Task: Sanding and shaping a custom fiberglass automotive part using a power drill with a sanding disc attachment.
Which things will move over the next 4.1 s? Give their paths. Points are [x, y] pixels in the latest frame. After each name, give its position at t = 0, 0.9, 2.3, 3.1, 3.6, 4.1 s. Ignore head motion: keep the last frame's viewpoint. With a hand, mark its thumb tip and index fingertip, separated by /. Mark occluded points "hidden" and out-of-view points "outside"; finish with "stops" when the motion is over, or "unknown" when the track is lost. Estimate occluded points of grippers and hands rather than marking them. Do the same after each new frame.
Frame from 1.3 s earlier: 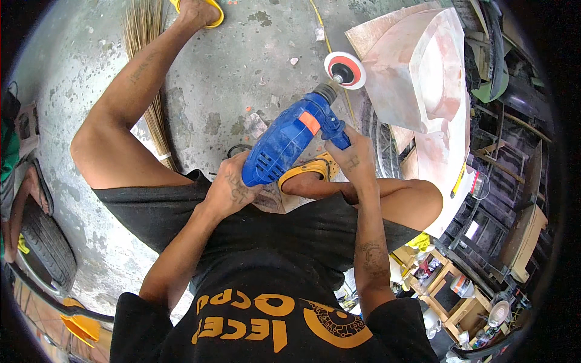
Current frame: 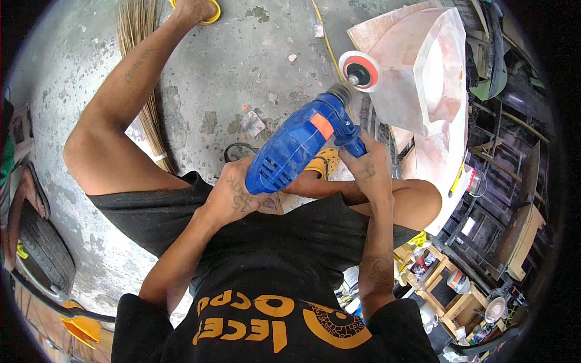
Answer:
blue power drill with sanding disc: [300, 140] [297, 133] [301, 142] [288, 134] [283, 125] [263, 106]
left hand: [267, 188]/[265, 173] [256, 179]/[257, 153] [261, 185]/[263, 162] [257, 179]/[255, 155] [255, 177]/[254, 154] [242, 168]/[241, 153]
right hand: [342, 148]/[346, 140] [328, 140]/[332, 130] [330, 149]/[336, 137] [323, 139]/[327, 130] [327, 131]/[334, 121] [398, 93]/[416, 86]

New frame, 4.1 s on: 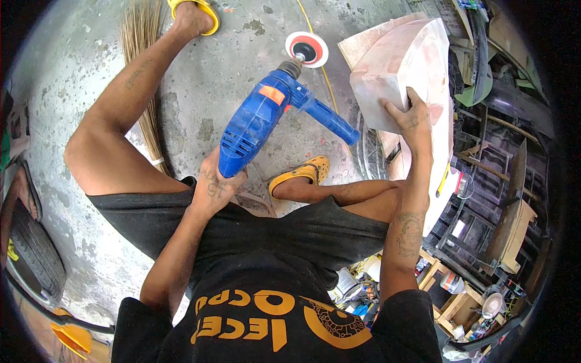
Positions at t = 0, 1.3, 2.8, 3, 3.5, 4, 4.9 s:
blue power drill with sanding disc: [260, 113] [285, 154] [291, 133] [294, 132] stops
white and pink fiberglass part: [402, 73] [410, 113] stops
left hand: [239, 170]/[238, 156] [249, 195]/[254, 174] [268, 159]/[251, 145] [273, 157]/[254, 143] [275, 153]/[257, 141] stops
right hand: [384, 99]/[400, 92] [374, 183]/[388, 173] [316, 178]/[319, 181] [317, 176]/[321, 183] [320, 178]/[326, 186] stops

